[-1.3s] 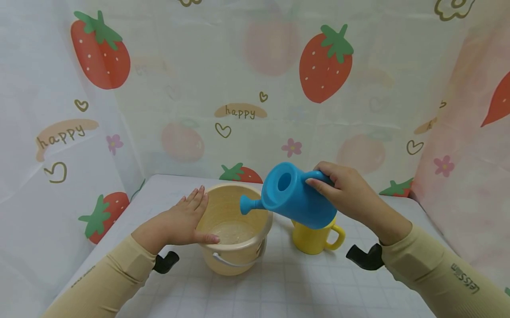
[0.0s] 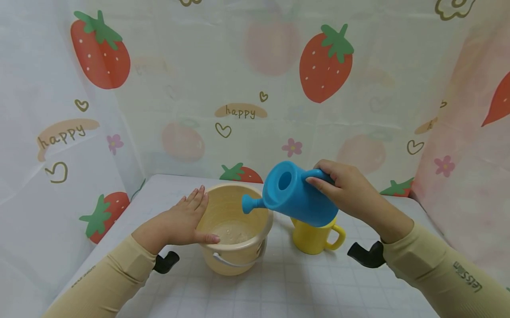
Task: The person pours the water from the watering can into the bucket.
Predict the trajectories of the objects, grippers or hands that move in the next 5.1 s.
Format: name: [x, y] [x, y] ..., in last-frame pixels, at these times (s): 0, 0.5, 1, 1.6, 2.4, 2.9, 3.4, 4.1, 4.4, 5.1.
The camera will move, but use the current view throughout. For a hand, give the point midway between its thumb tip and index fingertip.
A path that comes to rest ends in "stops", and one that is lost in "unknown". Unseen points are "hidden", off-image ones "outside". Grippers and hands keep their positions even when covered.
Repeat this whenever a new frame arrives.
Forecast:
blue watering can: [300, 194] [300, 195] [300, 193] [300, 193] [300, 191] [298, 191] [297, 192] [294, 192] [292, 191] [288, 191]
right hand: [302, 180] [301, 181] [300, 180] [299, 180] [299, 179] [297, 179] [295, 179] [289, 180] [286, 180] [280, 182]

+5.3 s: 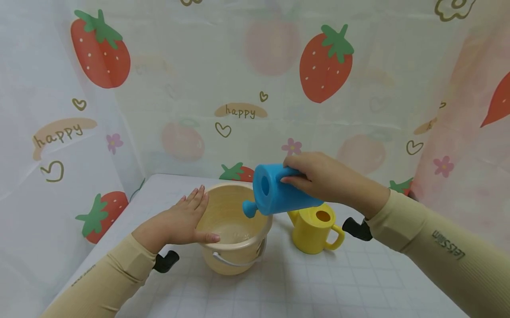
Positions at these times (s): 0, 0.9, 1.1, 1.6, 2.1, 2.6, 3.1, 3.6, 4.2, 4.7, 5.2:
blue watering can: [287, 189] [279, 187] [278, 188] [279, 185] [279, 184] [279, 183] [280, 183] [285, 186] [296, 189] [302, 193] [314, 200]
right hand: [280, 181] [279, 187] [280, 189] [281, 192] [281, 190] [281, 191] [284, 190] [285, 187] [294, 182] [305, 179] [326, 185]

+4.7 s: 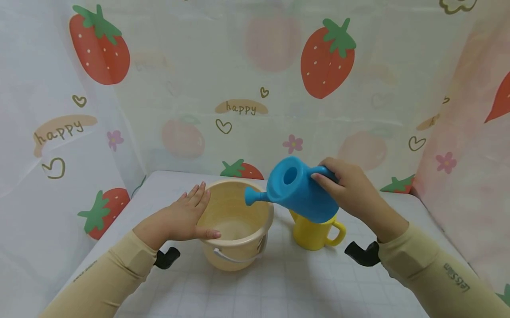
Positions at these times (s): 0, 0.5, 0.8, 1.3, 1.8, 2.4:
blue watering can: [303, 189] [315, 196] [330, 193] [380, 200] [391, 231] [385, 241]
right hand: [306, 176] [327, 181] [349, 181] [396, 201] [404, 236] [395, 245]

